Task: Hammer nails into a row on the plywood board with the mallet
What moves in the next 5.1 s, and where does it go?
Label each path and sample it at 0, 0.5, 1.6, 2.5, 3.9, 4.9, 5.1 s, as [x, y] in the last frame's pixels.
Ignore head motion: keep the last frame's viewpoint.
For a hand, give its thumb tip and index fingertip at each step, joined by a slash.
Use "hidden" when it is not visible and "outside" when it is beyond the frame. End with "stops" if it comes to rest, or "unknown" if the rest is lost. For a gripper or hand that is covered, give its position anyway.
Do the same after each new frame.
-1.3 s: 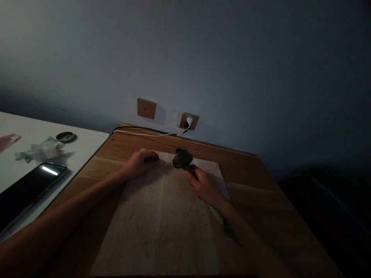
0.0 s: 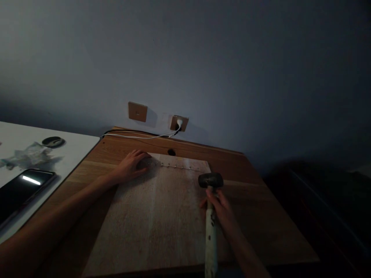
black-headed mallet with white handle: [211, 212] [196, 206] [210, 212] stops
plywood board: [161, 205] [161, 205] [169, 205] [250, 206] [204, 208] [183, 207] [183, 207]
right hand: [207, 189]/[207, 196] [201, 198]/[197, 194] [225, 223]/[218, 213] [294, 220]/[288, 212] [263, 238]/[262, 230] [204, 162]/[202, 164] [203, 163]/[202, 164]

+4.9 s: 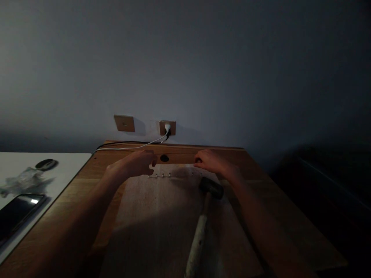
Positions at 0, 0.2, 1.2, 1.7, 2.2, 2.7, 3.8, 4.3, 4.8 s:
bunch of small metal nails: [163, 175] [163, 175] [152, 174] [153, 173] [155, 171] [156, 170] [159, 173] [158, 173] [162, 173]
left hand: [149, 171]/[154, 167] [147, 174]/[151, 170] [144, 176]/[150, 175] [148, 175]/[150, 174] [151, 171]/[154, 173] [153, 169]/[155, 173] [155, 173]/[157, 178] [153, 173]/[157, 177] [159, 172]/[157, 175]
right hand: [195, 165]/[194, 166] [193, 166]/[193, 167] [185, 174]/[188, 174] [187, 172]/[186, 173] [194, 168]/[193, 170] [195, 167]/[193, 169] [193, 174]/[190, 178] [193, 175]/[192, 178] [198, 169]/[196, 172]

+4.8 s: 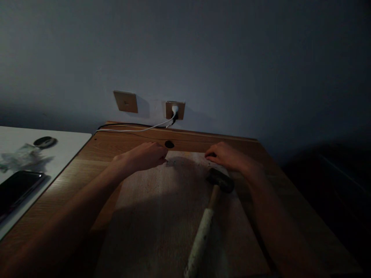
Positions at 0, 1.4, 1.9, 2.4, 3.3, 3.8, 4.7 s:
left hand: [162, 159]/[160, 161] [165, 160]/[166, 165] [166, 160]/[168, 166] [168, 161]/[169, 166] unknown
right hand: [206, 158]/[203, 161] [200, 159]/[195, 163] [189, 162]/[181, 165] [187, 161]/[180, 165] [186, 161]/[178, 164] [185, 164]/[176, 167] [187, 164]/[178, 166]

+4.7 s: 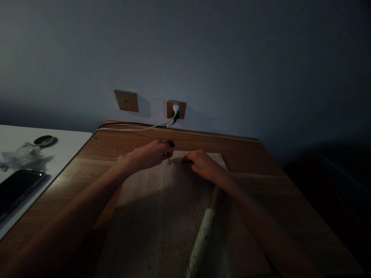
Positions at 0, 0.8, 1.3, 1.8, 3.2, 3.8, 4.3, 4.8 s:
plywood board: [179, 208] [179, 208] [179, 208] [179, 208] [174, 207] [124, 205] [117, 205] [147, 215]
bunch of small metal nails: [169, 159] [175, 169] [179, 175] [161, 209] stops
left hand: [166, 154]/[170, 160] [166, 163]/[172, 170] [169, 178]/[176, 187] [168, 188]/[180, 180] [120, 220]/[129, 204] [63, 222]/[69, 209] unknown
right hand: [188, 164]/[179, 165] [187, 166]/[178, 170] [184, 181]/[179, 183] [181, 174]/[173, 168] [239, 218]/[233, 207] [190, 222]/[188, 203] [184, 223]/[181, 205] [215, 214]/[212, 202]

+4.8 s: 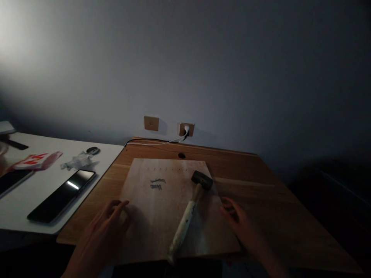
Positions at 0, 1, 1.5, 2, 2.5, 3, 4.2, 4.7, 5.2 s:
black-headed mallet with white handle: [191, 206] [217, 214] [231, 218] [234, 210] [235, 210] [236, 211] stops
plywood board: [172, 202] [184, 200] stops
left hand: [120, 222]/[130, 214] [167, 195]/[173, 196] [165, 195]/[170, 195] [188, 176]/[197, 176] [202, 174]/[210, 173] [208, 173]/[214, 172] [207, 174]/[214, 174] stops

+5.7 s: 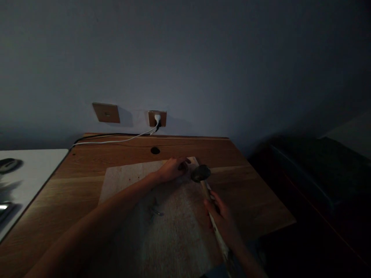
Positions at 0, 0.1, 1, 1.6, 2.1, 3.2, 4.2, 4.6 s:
black-headed mallet with white handle: [209, 203] [209, 202] [208, 197] [203, 195] [201, 197] [199, 198] [204, 197] [204, 198]
left hand: [182, 171]/[189, 164] [182, 171]/[189, 164] [183, 171]/[189, 164] [182, 170]/[188, 164] [181, 170]/[188, 164] [181, 171]/[187, 166] [154, 186]/[161, 178] [158, 180]/[165, 180]
right hand: [205, 198]/[203, 192] [205, 198]/[203, 192] [204, 188]/[200, 187] [200, 191]/[195, 185] [198, 192]/[195, 193] [196, 193]/[192, 192] [200, 190]/[199, 198] [200, 190]/[199, 196]

